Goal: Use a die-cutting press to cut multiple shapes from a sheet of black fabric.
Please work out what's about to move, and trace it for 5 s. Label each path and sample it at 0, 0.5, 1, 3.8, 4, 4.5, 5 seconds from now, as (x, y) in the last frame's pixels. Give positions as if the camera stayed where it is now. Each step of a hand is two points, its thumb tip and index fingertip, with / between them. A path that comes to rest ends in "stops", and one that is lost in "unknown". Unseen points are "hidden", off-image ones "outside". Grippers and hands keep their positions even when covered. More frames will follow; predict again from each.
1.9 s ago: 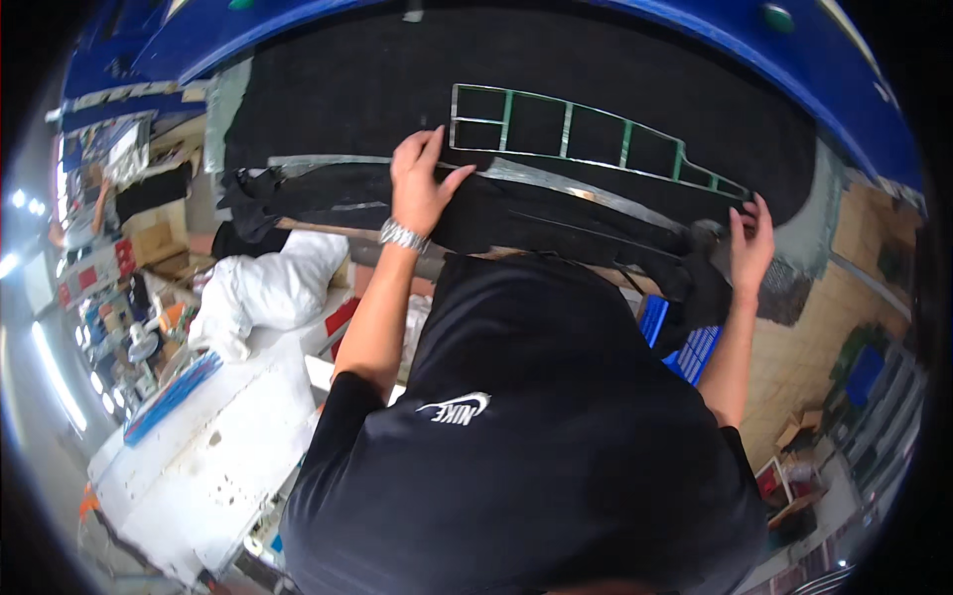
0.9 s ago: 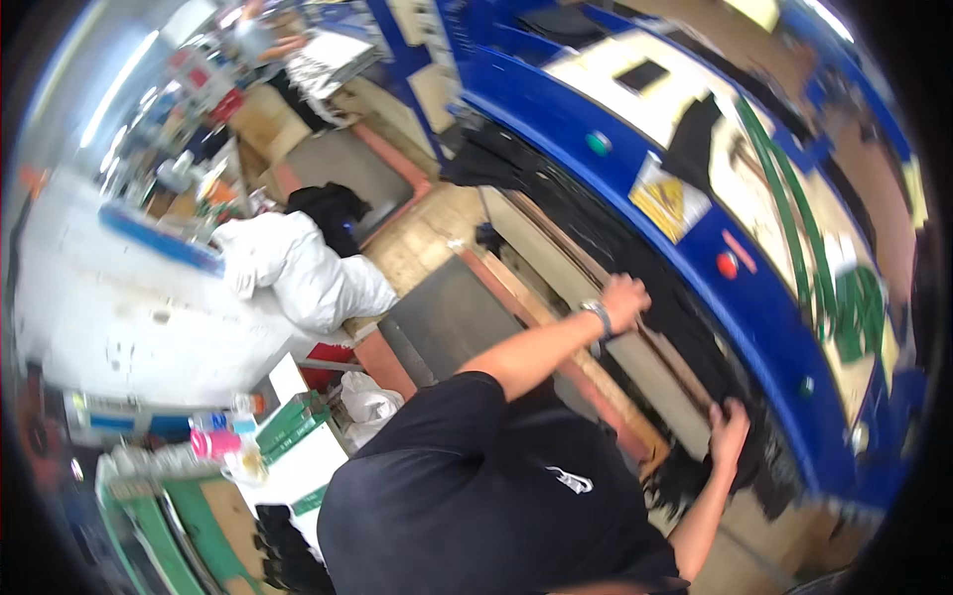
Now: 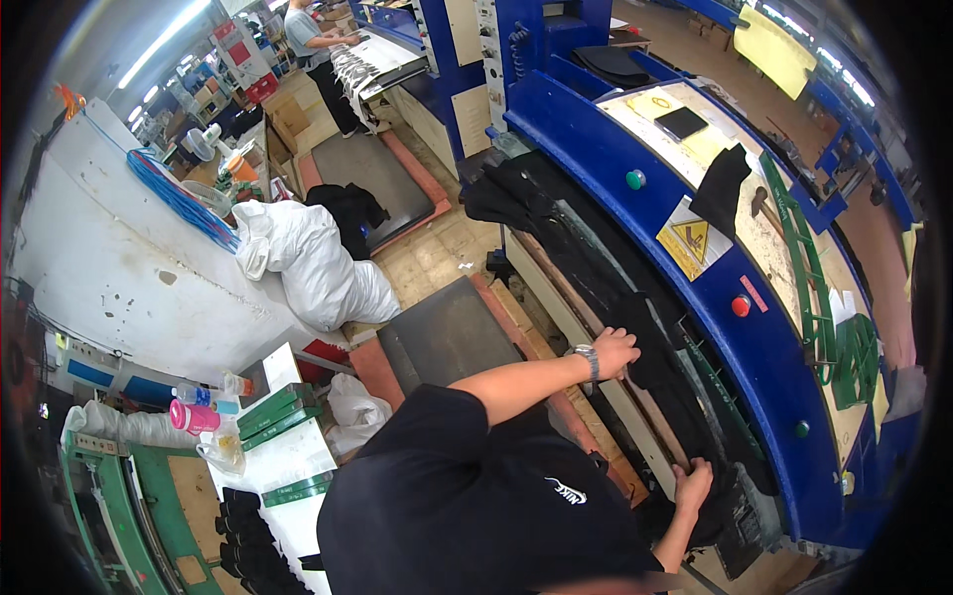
green ladder-shaped cutting die: (715, 394) (669, 426) (666, 434) (655, 391) stops
large black fabric sheet: (648, 327) (590, 335) stops
stack of long tapered black fabric pieces: (721, 189) (721, 189) (721, 189) (736, 181) (733, 173) (482, 181) (329, 213)
sliding press table with gray-green cutting board: (640, 342) (583, 348) stops
left hand: (618, 378)/(627, 362) (622, 361)/(618, 359) (607, 388)/(596, 391) (714, 217)/(708, 228) (693, 191)/(692, 194) (416, 101)/(426, 90) (332, 167)/(348, 158)
right hand: (680, 469)/(694, 462) (654, 449)/(685, 418) (661, 444)/(674, 419) unknown

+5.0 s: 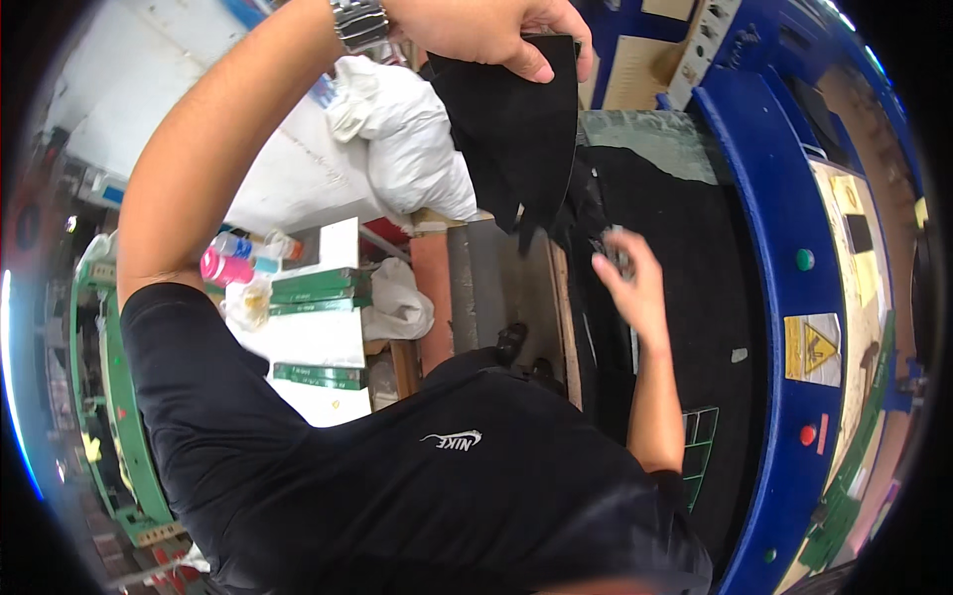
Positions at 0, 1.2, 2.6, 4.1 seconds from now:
stack of long tapered black fabric pieces: (514, 134) (541, 181) (318, 264) (368, 482)
sliding press table with gray-green cutting board: (670, 342) (670, 342) (336, 328) (420, 469)
left hand: (555, 80)/(574, 74) (598, 118)/(611, 101) (163, 308)/(157, 268) (419, 506)/(426, 505)
right hand: (597, 265)/(607, 242) (565, 225)/(573, 222) (477, 332)/(473, 328) (305, 477)/(302, 472)

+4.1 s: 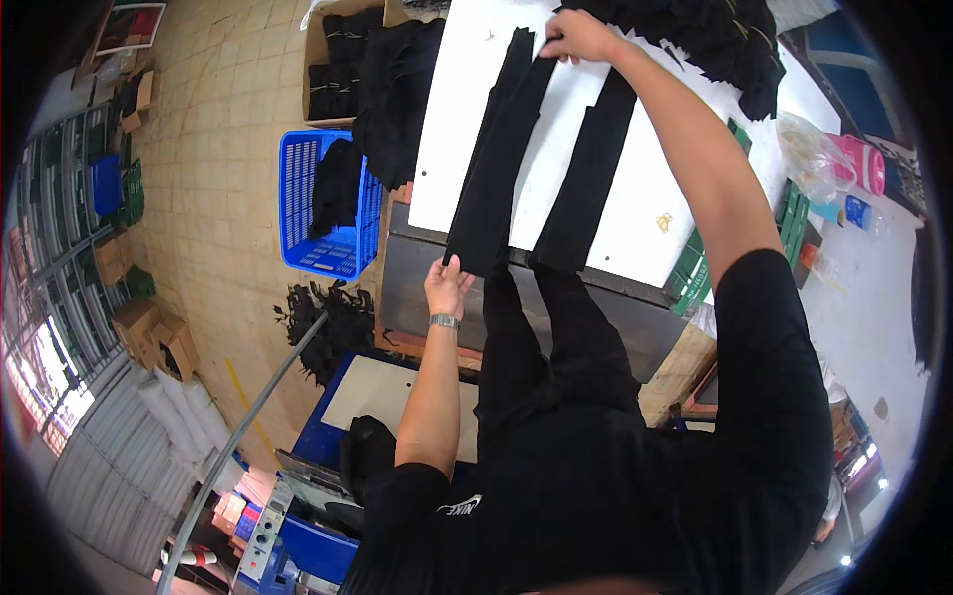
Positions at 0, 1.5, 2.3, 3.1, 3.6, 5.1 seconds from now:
green ladder-shaped cutting die: (636, 266) (429, 550) (476, 548) hidden hidden (552, 575)
large black fabric sheet: (514, 260) (514, 490) (514, 551) hidden hidden (520, 447)
sliding press table with gray-green cutting board: (514, 275) (543, 562) stops
left hand: (453, 258)/(450, 261) (635, 386)/(628, 374) (613, 521)/(613, 517) (659, 500)/(667, 503) (664, 495)/(678, 492) (675, 491)/(684, 486)
right hand: (539, 53)/(547, 46) (485, 511)/(474, 508) (486, 511)/(469, 507) (471, 523)/(478, 536) (511, 513)/(509, 524) (491, 534)/(484, 538)

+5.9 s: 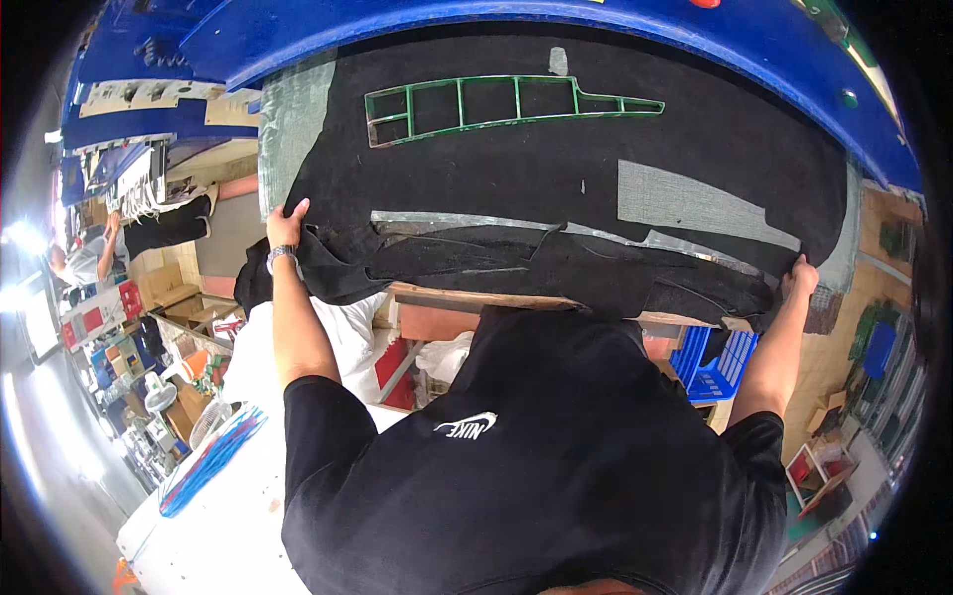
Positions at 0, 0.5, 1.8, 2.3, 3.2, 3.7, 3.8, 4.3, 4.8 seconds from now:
green ladder-shaped cutting die: (499, 101) (499, 101) (499, 101) (499, 101) (477, 159) (490, 121) (502, 138) (521, 161) (570, 189)
large black fabric sheet: (536, 164) (533, 186) (636, 181) (563, 198) (545, 196) stops
left hand: (303, 201)/(283, 208) (291, 233)/(275, 238) (404, 314)/(388, 294) (454, 303)/(433, 286) (386, 191)/(347, 167) (386, 140)/(368, 103) (400, 153)/(383, 115) (421, 176)/(406, 109) (463, 162)/(539, 162)
right hand: (796, 247)/(794, 264) (800, 270)/(801, 286) (817, 134)/(827, 138) (842, 165)/(845, 180) (611, 161)/(612, 140) (663, 175)/(670, 152) (660, 189)/(667, 168) (656, 204)/(667, 181) (720, 220)/(652, 208)

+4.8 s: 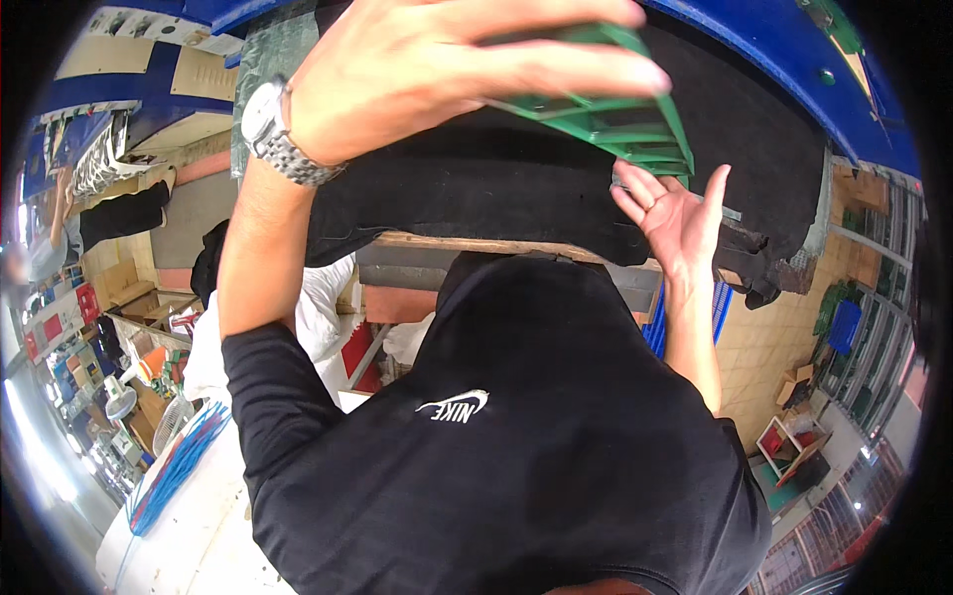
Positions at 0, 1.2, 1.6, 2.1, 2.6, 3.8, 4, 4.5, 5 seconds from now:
green ladder-shaped cutting die: (603, 119) (558, 118) (561, 122) stops
left hand: (517, 70)/(614, 63) (405, 137)/(395, 111) (407, 130)/(394, 107) (407, 130)/(393, 108) (405, 131)/(388, 111) (400, 148)/(378, 119) (364, 175)/(357, 150) (356, 248)/(351, 233) (351, 180)/(350, 162)
right hand: (724, 169)/(653, 164) (558, 145)/(529, 92) (653, 182)/(684, 127) unknown

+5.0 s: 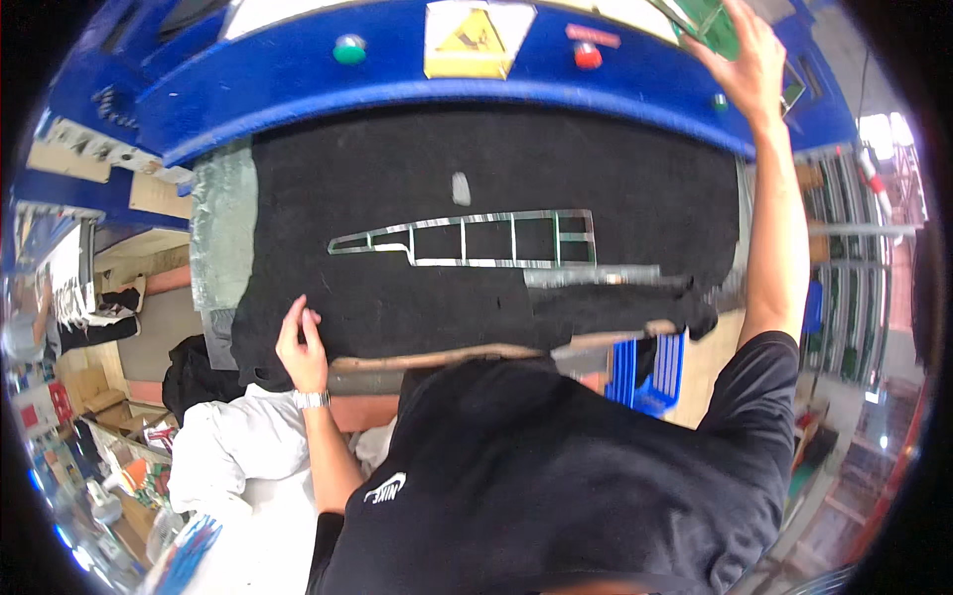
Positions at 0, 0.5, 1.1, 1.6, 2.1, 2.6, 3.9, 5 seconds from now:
green ladder-shaped cutting die: (712, 21) (733, 195) (669, 188) (666, 189) (689, 255) (658, 228) (653, 235) (635, 242)
left hand: (306, 316)/(303, 300) (377, 274)/(380, 258) (541, 334)/(543, 321) (588, 324)/(590, 313) (565, 301)/(568, 291) (566, 281)/(569, 269) (575, 274)/(576, 250) (585, 269)/(587, 249)
right hand: (712, 55)/(736, 1) (737, 239)/(766, 208) (689, 206)/(692, 178) (684, 185)/(682, 178) (702, 242)/(707, 253) (672, 242)/(668, 247) (703, 248)/(717, 229) (693, 243)/(702, 225)

